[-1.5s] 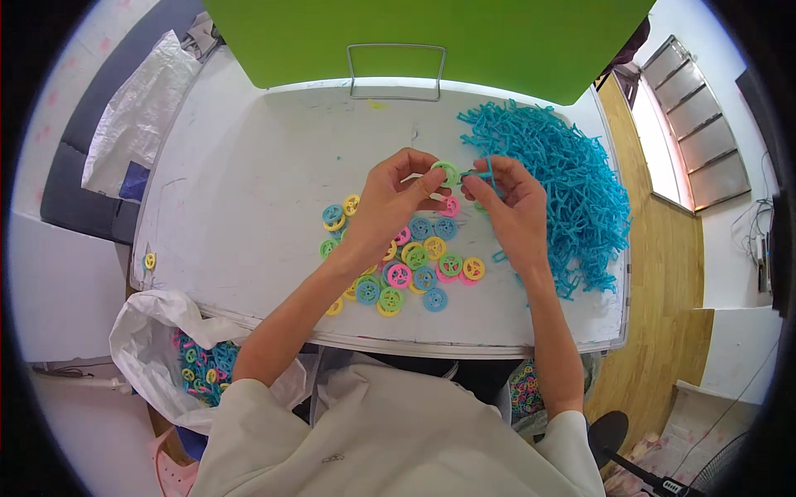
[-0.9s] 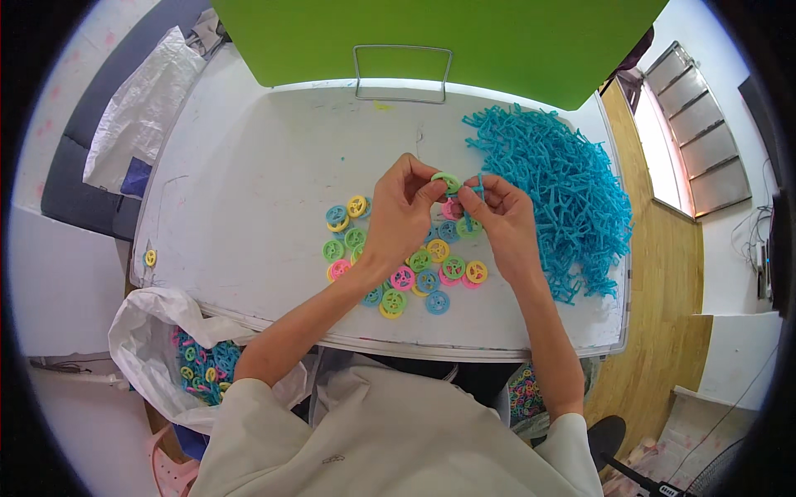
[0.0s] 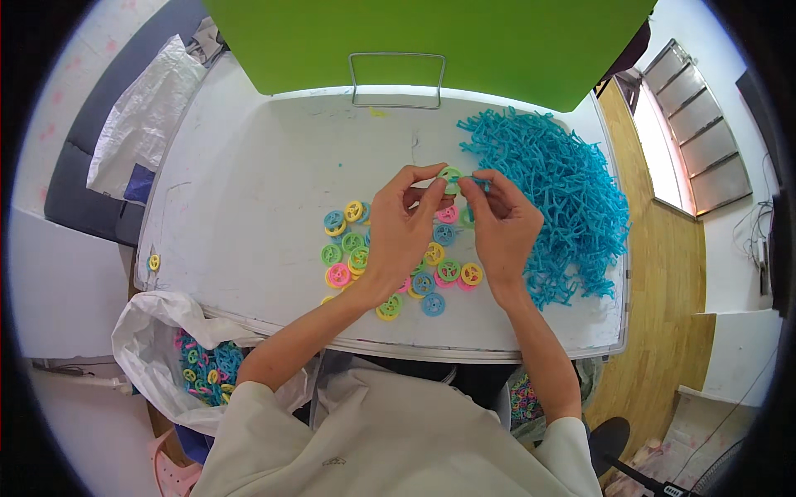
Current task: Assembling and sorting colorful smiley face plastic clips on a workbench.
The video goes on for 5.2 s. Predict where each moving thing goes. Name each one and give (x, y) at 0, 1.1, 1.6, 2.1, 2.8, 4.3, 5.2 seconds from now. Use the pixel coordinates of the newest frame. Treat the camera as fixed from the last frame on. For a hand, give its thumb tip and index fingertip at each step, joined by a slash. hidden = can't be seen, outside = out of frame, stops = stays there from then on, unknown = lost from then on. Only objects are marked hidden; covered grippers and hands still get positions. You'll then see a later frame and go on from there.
teal toy bike frame with green rear wheel: (474, 190) hidden (278, 225) (288, 187) stops
green plastic wheel: (449, 180) hidden (259, 228) (277, 181) stops
teal toy bike frame: hidden hidden (515, 175) (470, 190) (473, 186) (487, 188) (493, 168)
yellow plastic wheel: (353, 211) (353, 211) (353, 211) hidden hidden (452, 176) (466, 174)
left hand: (443, 183)/(445, 172) (184, 370)/(188, 370) (254, 211)/(266, 214) (361, 200)/(364, 182) (380, 201)/(374, 188) (450, 168)/(454, 176) (458, 177)/(467, 159)
right hand: (467, 187)/(470, 178) (499, 221)/(506, 212) (500, 179)/(510, 175) (461, 205)/(465, 182) (464, 192)/(457, 172) (470, 191)/(483, 184) (483, 179)/(489, 163)

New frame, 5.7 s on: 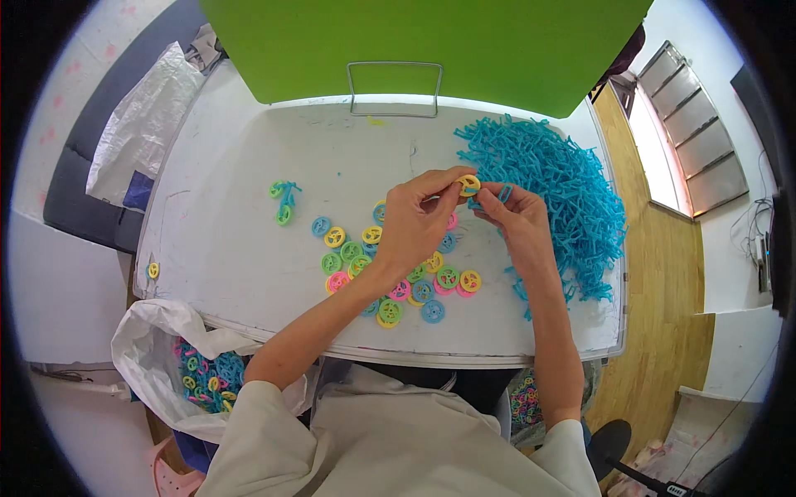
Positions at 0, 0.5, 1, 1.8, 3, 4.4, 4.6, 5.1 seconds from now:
teal toy bike frame: (490, 194) (482, 179) (509, 190) (469, 200) (472, 199) (461, 207) (461, 198) (370, 189)
yellow plastic wheel: (468, 186) (450, 185) (501, 223) (466, 228) (465, 223) (460, 230) (456, 229) (364, 215)
yellow plastic wheel: hidden hidden hidden hidden (439, 194) (450, 193) (441, 188) (355, 181)
left hand: (458, 187)/(470, 172) (455, 185)/(463, 176) (391, 203)/(387, 195) (411, 216)/(414, 206) (438, 185)/(436, 189) (444, 188)/(452, 180) (430, 169)/(442, 170) (266, 166)/(269, 159)
right hand: (480, 192)/(475, 187) (477, 191)/(483, 167) (500, 176)/(495, 172) (452, 205)/(451, 196) (460, 199)/(459, 195) (466, 201)/(468, 191) (468, 196)/(462, 188) (443, 203)/(443, 184)

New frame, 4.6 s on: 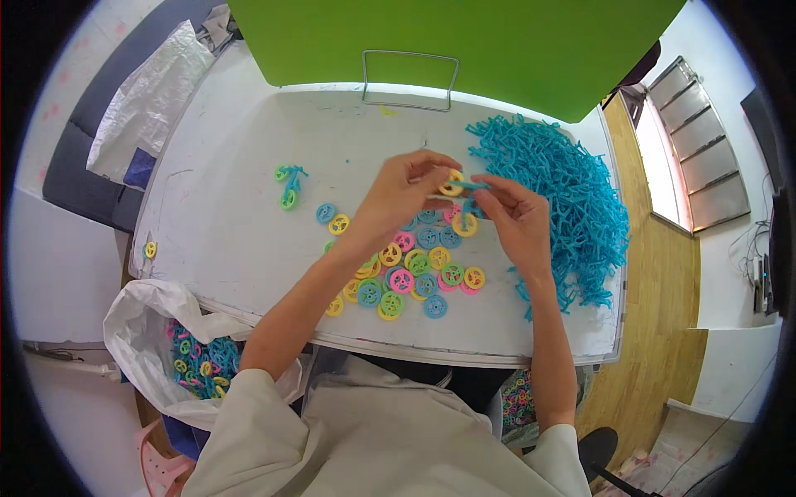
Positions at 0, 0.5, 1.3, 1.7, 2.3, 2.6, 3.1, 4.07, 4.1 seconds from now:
teal toy bike frame: (470, 194) (378, 179) (273, 170) stops
yellow plastic wheel: (464, 225) (370, 204) (266, 186) stops
yellow plastic wheel: (450, 183) (362, 169) (261, 162) stops
teal toy bike frame: (441, 184) (441, 184) (445, 207) (458, 191) (462, 194) (466, 194) (467, 190) (479, 183) (480, 182)
blue plastic wheel: (326, 214) (326, 214) (320, 218) (423, 172) (435, 177) (438, 180) (443, 184) (458, 179) (458, 178)
left hand: (439, 163)/(451, 165) (270, 150)/(274, 143) (317, 220)/(320, 204) (419, 170)/(412, 171) (438, 169)/(435, 179) (439, 172)/(437, 177) (442, 176)/(438, 183) (451, 175)/(455, 167) (450, 175)/(455, 167)
right hand: (476, 193)/(470, 184) (448, 198)/(450, 179) (447, 214)/(454, 196) (450, 202)/(454, 185) (459, 201)/(457, 188) (462, 203)/(459, 191) (462, 199)/(460, 191) (468, 192)/(472, 172) (468, 193)/(473, 172)

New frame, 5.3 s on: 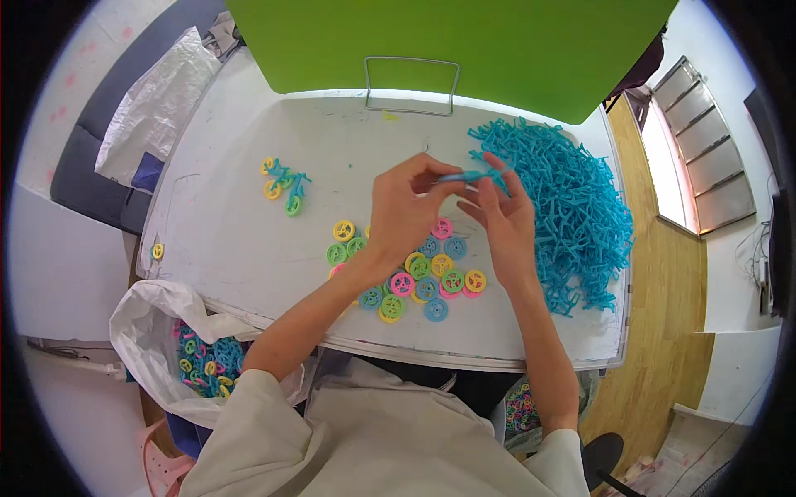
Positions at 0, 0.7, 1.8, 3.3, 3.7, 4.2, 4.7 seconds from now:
teal toy bike frame: (485, 178) (488, 196) (480, 201) (427, 165) (358, 176) (296, 190) (296, 190)
blue plastic wheel: (453, 179) hidden (477, 228) (428, 185) (352, 192) (284, 201) (284, 201)
blue plastic wheel: (396, 224) (396, 224) (396, 224) (396, 224) (396, 224) (432, 188) (465, 190)
blue plastic wheel: hidden (451, 185) (453, 194) (413, 148) (356, 163) (303, 180) (303, 180)
teal toy bike frame: hidden hidden hidden hidden hidden (538, 174) (485, 188)
left hand: (452, 179)/(451, 170) (451, 182)/(445, 180) (449, 189)/(449, 186) (403, 139)/(414, 135) (298, 149)/(300, 143) (438, 194)/(431, 184) (468, 183)/(463, 189)
right hand: (493, 175)/(482, 161) (467, 194)/(475, 194) (469, 196)/(463, 197) (487, 188)/(485, 172) (493, 209)/(492, 192) (525, 176)/(531, 173) (476, 210)/(489, 178)

